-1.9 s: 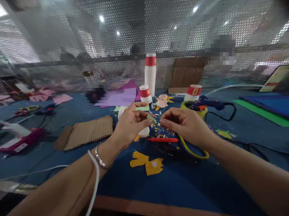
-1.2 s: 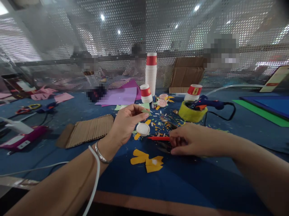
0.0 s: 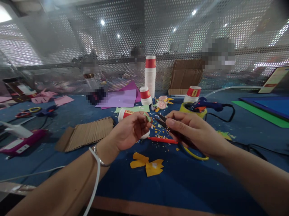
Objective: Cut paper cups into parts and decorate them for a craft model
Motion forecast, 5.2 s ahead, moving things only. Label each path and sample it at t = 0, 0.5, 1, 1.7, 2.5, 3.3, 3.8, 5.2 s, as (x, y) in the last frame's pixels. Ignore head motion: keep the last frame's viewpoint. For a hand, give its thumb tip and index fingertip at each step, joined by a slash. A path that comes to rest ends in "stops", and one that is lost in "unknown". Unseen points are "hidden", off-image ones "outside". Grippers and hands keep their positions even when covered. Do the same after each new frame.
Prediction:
small dark snips: (172, 129) (172, 118) (175, 116) (174, 121) (172, 128) (171, 131) stops
light green paper strip: (147, 117) (152, 120) (161, 121) (160, 123) (148, 116) (148, 116) (148, 116) (153, 121)
left hand: (147, 117)/(145, 116) (156, 120)/(155, 120) (158, 126)/(168, 123) (165, 129)/(160, 133) (146, 118)/(145, 118) (145, 118)/(144, 117) (146, 118)/(144, 116) (157, 123)/(149, 124)
right hand: (163, 119)/(169, 130) (165, 115)/(168, 125) (160, 121)/(170, 128) (158, 126)/(165, 128) (165, 114)/(163, 136) (162, 116)/(162, 140) (161, 116)/(161, 140) (161, 117)/(165, 142)

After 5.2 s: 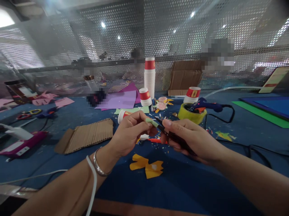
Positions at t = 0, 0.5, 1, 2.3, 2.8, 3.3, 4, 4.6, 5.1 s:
small dark snips: (169, 133) (167, 134) (167, 133) (163, 138) (165, 141) (166, 142) (169, 148) (170, 151) (170, 153)
light green paper strip: (152, 122) (154, 125) (154, 125) (152, 124) (154, 126) (154, 127) (152, 126) (154, 152) (154, 153)
left hand: (155, 125)/(148, 125) (157, 126)/(151, 129) (158, 127)/(150, 129) (153, 127)/(147, 127) (155, 130)/(150, 130) (155, 133)/(151, 132) (157, 130)/(149, 131) (153, 154)/(146, 156) (142, 126)/(138, 127)
right hand: (160, 118)/(164, 144) (160, 121)/(169, 149) (160, 120)/(168, 148) (157, 125)/(168, 148) (156, 126)/(169, 149) (155, 127)/(170, 148) (156, 129)/(175, 143) (163, 138)/(176, 145) (186, 107)/(191, 113)

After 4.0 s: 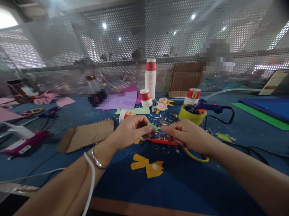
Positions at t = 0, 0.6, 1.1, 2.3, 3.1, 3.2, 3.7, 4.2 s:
white paper cup base with paper petals: (145, 137) (145, 137) (144, 133) (150, 121) (155, 124) (155, 125) (158, 125) (161, 124)
light green paper strip: (153, 127) (155, 152) (155, 153) hidden (164, 123) (163, 123) (164, 122) hidden
left hand: (158, 130)/(151, 130) (153, 153)/(147, 156) (143, 126)/(139, 127) (148, 117)/(142, 121) (153, 120)/(144, 122) (153, 120)/(145, 122) (154, 119)/(145, 121) (156, 119)/(148, 121)
right hand: (157, 129)/(176, 143) (164, 138)/(177, 145) (187, 107)/(192, 114) (156, 155)/(151, 152) (164, 121)/(167, 123) (164, 121)/(167, 123) (164, 121)/(167, 123) (166, 117)/(171, 120)

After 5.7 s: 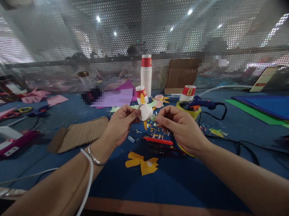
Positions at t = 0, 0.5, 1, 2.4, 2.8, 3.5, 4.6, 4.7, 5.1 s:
white paper cup base with paper petals: (145, 112) (149, 114) (150, 114) (154, 121) (154, 120) (154, 116) (147, 115) (145, 114) (147, 118)
light green paper strip: (154, 118) (157, 117) (157, 117) (160, 118) hidden hidden hidden hidden hidden
left hand: (145, 110)/(136, 114) (149, 114)/(139, 116) (148, 115)/(139, 116) (152, 119)/(144, 120) (150, 117)/(145, 120) (148, 116)/(140, 119) (144, 113)/(144, 113) (144, 113)/(144, 111) (147, 121)/(144, 115)
right hand: (155, 116)/(160, 118) (158, 114)/(161, 118) (157, 113)/(160, 112) (160, 112)/(162, 122) (160, 111)/(164, 121) (158, 113)/(158, 116) (160, 111)/(158, 117) (159, 111)/(158, 117) (158, 111)/(157, 119)

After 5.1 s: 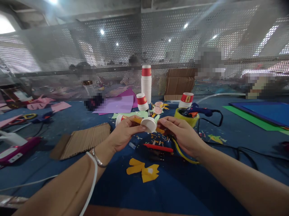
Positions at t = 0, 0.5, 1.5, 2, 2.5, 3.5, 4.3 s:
white paper cup base with paper petals: (149, 125) (151, 127) (151, 121) (139, 119) (134, 116) (142, 125) (163, 161)
red pen: (159, 148) (159, 148) (159, 148) (159, 148) (159, 148) (153, 137) (165, 139)
left hand: (148, 128)/(146, 122) (151, 129)/(146, 127) (142, 119)/(137, 114) (139, 118)/(133, 112) (132, 113)/(126, 107) (141, 119)/(137, 113) (176, 181)/(169, 151)
right hand: (159, 119)/(157, 126) (157, 121)/(160, 130) (157, 123)/(160, 129) (153, 128)/(157, 135) (162, 158)/(164, 155) (163, 153)/(160, 150) (172, 135)/(173, 135)

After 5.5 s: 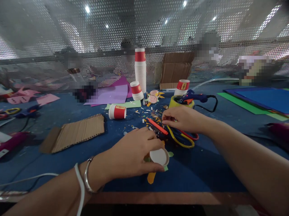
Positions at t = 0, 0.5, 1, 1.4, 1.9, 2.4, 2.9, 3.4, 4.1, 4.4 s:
white paper cup base with paper petals: (159, 156) (162, 138) (149, 119) (149, 125) (146, 125) (160, 158) (160, 151) stops
left hand: (166, 171)/(162, 153) (165, 142)/(162, 134) (145, 110)/(146, 116) (147, 115)/(147, 121) (150, 123)/(146, 123) (161, 172)/(167, 160) (161, 158)/(168, 150) (162, 161)/(165, 149) (156, 141)/(156, 132) (138, 111)/(137, 109)
right hand: (163, 121)/(165, 123) (163, 121)/(165, 124) (164, 113)/(158, 111) (158, 120)/(152, 118) (153, 130)/(151, 128) (156, 123)/(161, 127) (158, 119)/(164, 124) unknown

